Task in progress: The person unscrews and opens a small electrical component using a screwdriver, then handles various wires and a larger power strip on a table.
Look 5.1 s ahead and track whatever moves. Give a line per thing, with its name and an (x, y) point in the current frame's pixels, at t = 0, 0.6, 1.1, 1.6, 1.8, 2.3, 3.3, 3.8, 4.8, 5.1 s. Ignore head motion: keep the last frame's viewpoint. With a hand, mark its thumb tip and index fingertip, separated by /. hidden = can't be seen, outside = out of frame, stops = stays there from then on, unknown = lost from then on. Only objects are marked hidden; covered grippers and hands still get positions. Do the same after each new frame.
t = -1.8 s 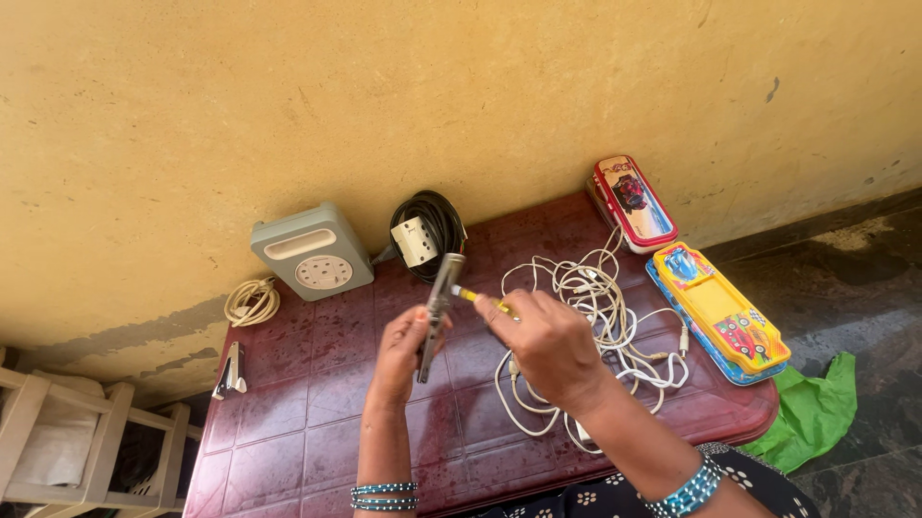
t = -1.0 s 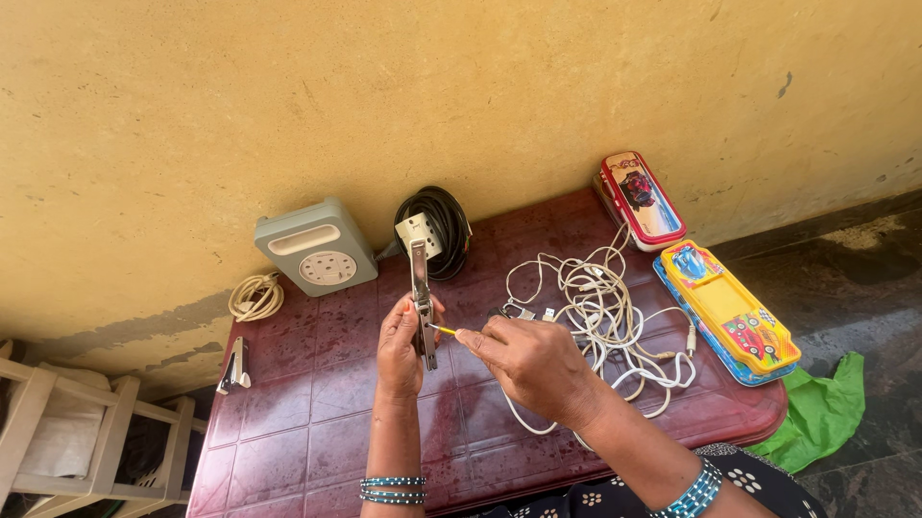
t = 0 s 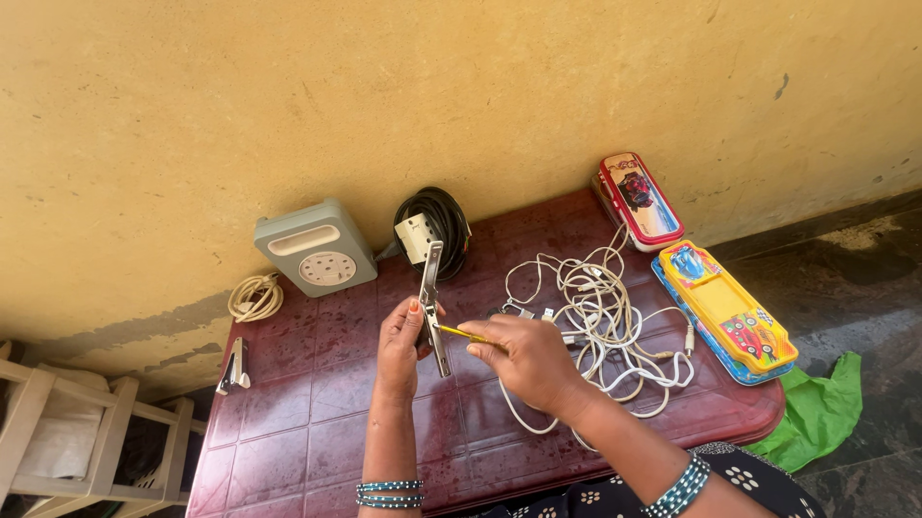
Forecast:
white and metal stapler: (431, 307) (432, 333) (440, 319) (440, 296) (425, 294) (450, 307) (369, 317) (442, 312) (415, 310) (382, 308)
yellow screwdriver: (470, 335) (461, 357) (505, 321) (494, 313) (488, 311) (488, 321) (483, 306) (488, 309) (467, 333) (460, 356)
left hand: (413, 301)/(436, 314) (416, 303)/(432, 317) (395, 329)/(433, 273) (462, 300)/(459, 280) (447, 295)/(444, 285) (468, 320)/(464, 306) (360, 295)/(378, 311) (455, 308)/(459, 329) (401, 290)/(438, 316) (360, 294)/(398, 312)
right hand: (471, 350)/(465, 327) (469, 357)/(457, 359) (514, 305)/(486, 321) (507, 297)/(479, 313) (510, 307)/(480, 304) (480, 335)/(473, 311) (484, 320)/(488, 306) (486, 319)/(481, 293) (486, 336)/(467, 332) (473, 370)/(455, 364)

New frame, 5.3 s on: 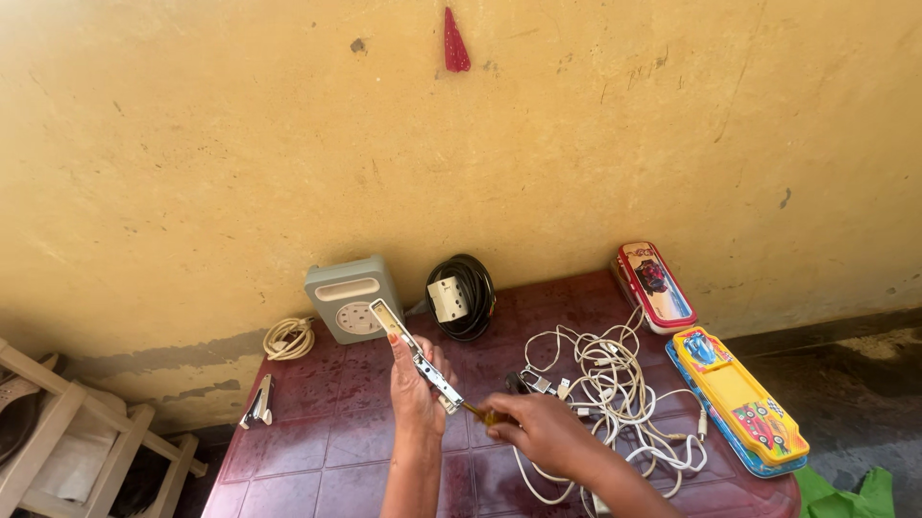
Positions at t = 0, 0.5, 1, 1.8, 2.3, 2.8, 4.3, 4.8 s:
white and metal stapler: (415, 355) (403, 368) (451, 378) (477, 402) (477, 374) (487, 360) (429, 357) (475, 377)
yellow screwdriver: (487, 414) (509, 382) (483, 404) (502, 423) (526, 385) (520, 378) (516, 406) (528, 388)
left hand: (388, 339)/(423, 360) (377, 351)/(411, 372) (433, 359)/(454, 392) (488, 379)/(478, 413) (438, 358)/(485, 358) (494, 362)/(497, 361) (405, 337)/(436, 348) (459, 354)/(492, 372)
right hand: (489, 430)/(483, 417) (509, 399)/(500, 372) (498, 420)/(480, 402) (496, 434)/(489, 418) (533, 365)/(515, 373) (531, 365)/(520, 387) (517, 414)/(519, 415) (534, 402)/(522, 372)

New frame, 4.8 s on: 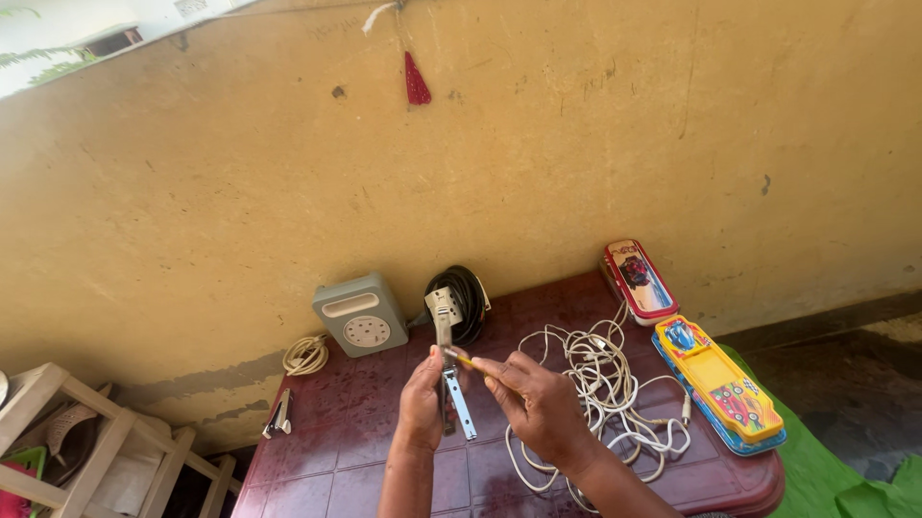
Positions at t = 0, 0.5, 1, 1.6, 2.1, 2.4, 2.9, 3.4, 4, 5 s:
white and metal stapler: (448, 367) (472, 375) (441, 371) (465, 403) (455, 394) (402, 372) (443, 386) (416, 366) (423, 380) (465, 384)
yellow screwdriver: (483, 370) (492, 347) (465, 379) (499, 394) (493, 392) (483, 377) (465, 394) (486, 426) (483, 422) (495, 377)
left hand: (432, 347)/(464, 361) (456, 352)/(483, 375) (425, 346)/(462, 352) (472, 380)/(482, 404) (459, 371)/(462, 388) (390, 353)/(411, 368) (431, 359)/(455, 378) (408, 352)/(430, 370) (408, 357)/(433, 378) (450, 347)/(480, 349)
right hand: (489, 381)/(476, 356) (503, 361)/(496, 340) (478, 397)/(469, 380) (497, 404)/(489, 392) (485, 401)/(477, 381) (491, 395)/(483, 373) (480, 411)/(469, 392) (493, 441)/(481, 431) (481, 437)/(472, 419) (504, 366)/(486, 369)

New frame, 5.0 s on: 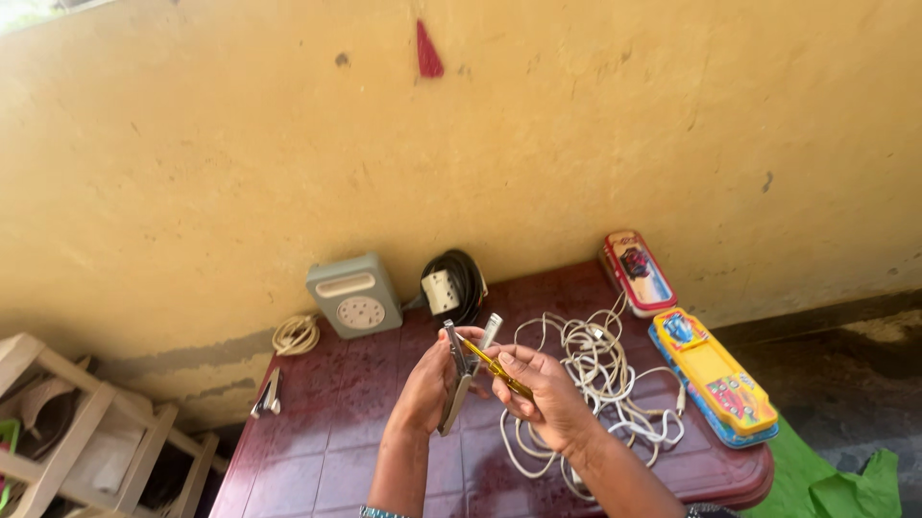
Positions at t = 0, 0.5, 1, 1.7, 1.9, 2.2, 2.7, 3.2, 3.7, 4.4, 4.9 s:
white and metal stapler: (464, 373) (471, 336) (437, 367) (469, 364) (467, 368) (467, 369) (459, 376) (458, 338) (454, 364) (417, 357) (448, 366)
yellow screwdriver: (496, 367) (496, 347) (498, 355) (512, 346) (501, 354) (504, 356) (491, 378) (483, 353) (489, 354) (484, 370) (485, 377)
left hand: (450, 335)/(480, 337) (466, 337)/(474, 335) (421, 347)/(427, 335) (468, 342)/(478, 332) (464, 340)/(473, 336) (464, 340)/(473, 341) (444, 338)/(463, 347) (425, 335)/(437, 340) (446, 338)/(457, 329) (417, 336)/(417, 340) (432, 337)/(452, 337)
right hand: (506, 356)/(487, 358) (508, 350)/(493, 346) (503, 356)/(495, 351) (509, 358)/(508, 336) (503, 367)/(498, 344) (501, 371)/(498, 348) (489, 387)/(484, 368) (491, 363)/(486, 343) (505, 358)/(491, 347) (490, 381)/(485, 368) (485, 386)/(480, 365)

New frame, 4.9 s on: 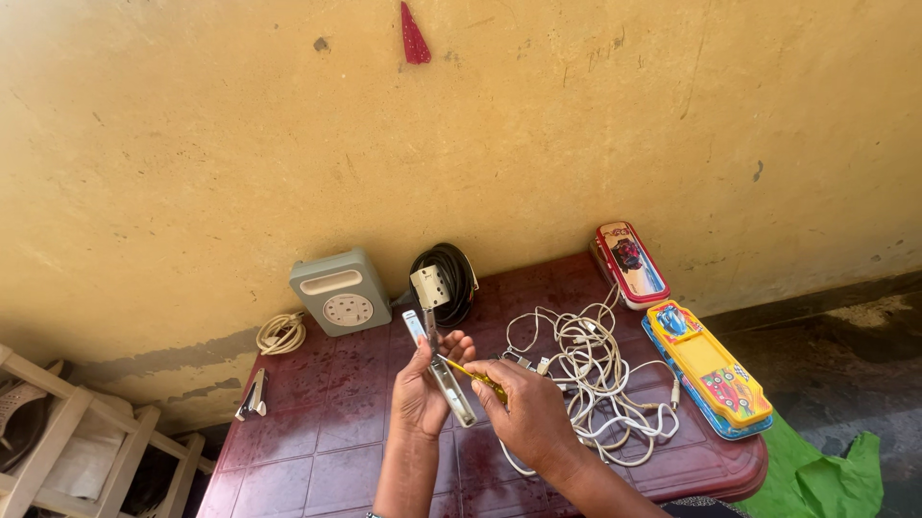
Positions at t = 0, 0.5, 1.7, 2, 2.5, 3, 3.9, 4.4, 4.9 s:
white and metal stapler: (436, 366) (458, 362) (368, 356) (407, 357) (445, 362) (477, 370) (477, 331) (467, 341) (446, 343)
yellow screwdriver: (475, 377) (485, 370) (492, 426) (487, 371) (485, 379) (507, 385) (495, 345) (488, 374) (487, 354)
left hand: (420, 336)/(440, 335) (445, 334)/(465, 338) (340, 328)/(372, 342) (377, 329)/(406, 345) (423, 335)/(456, 346) (482, 352)/(496, 354) (469, 337)/(474, 347) (453, 349)/(466, 352) (428, 357)/(429, 358)
right hand: (475, 387)/(469, 364) (479, 374)/(475, 357) (492, 434)/(494, 418) (484, 379)/(482, 362) (481, 391)/(475, 370) (488, 385)/(488, 371) (505, 349)/(507, 358) (505, 364)/(487, 391) (482, 366)/(487, 353)

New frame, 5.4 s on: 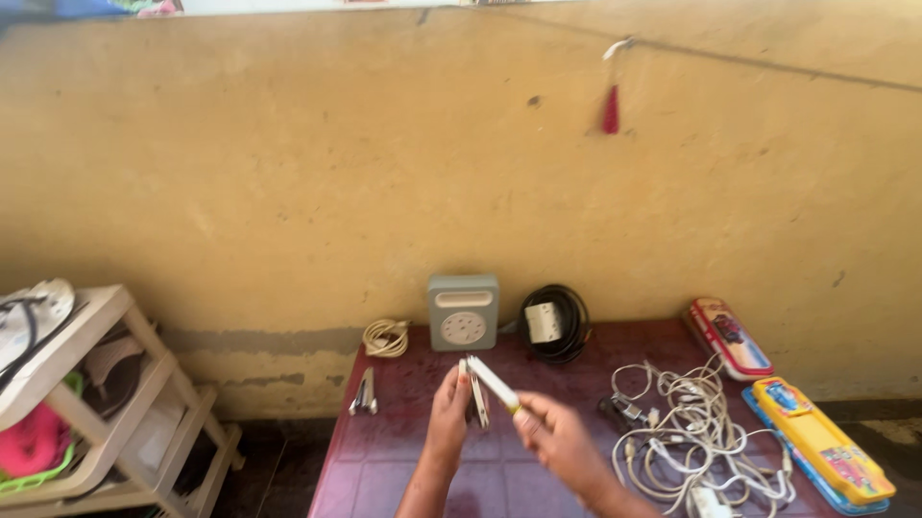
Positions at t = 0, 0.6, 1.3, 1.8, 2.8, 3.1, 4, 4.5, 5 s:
white and metal stapler: (483, 386) (456, 373) (488, 392) (519, 416) (482, 412) (501, 399) (446, 396) (380, 389) (379, 388)
yellow screwdriver: (521, 411) (524, 366) (509, 408) (538, 434) (515, 416) (532, 409) (467, 396) (398, 381) (394, 384)
left hand: (465, 379)/(481, 380) (451, 378)/(474, 382) (480, 392)/(500, 399) (498, 415)/(507, 419) (466, 390)/(488, 387) (494, 398)/(499, 383) (444, 392)/(439, 380) (354, 378)/(347, 369) (366, 381)/(353, 383)
right hand: (522, 415)/(509, 404) (535, 385)/(528, 366) (524, 428)/(511, 402) (538, 447)/(535, 435) (499, 437)/(494, 419) (502, 429)/(507, 408) (448, 415)/(458, 410) (379, 403)/(399, 396) (381, 386)/(398, 387)

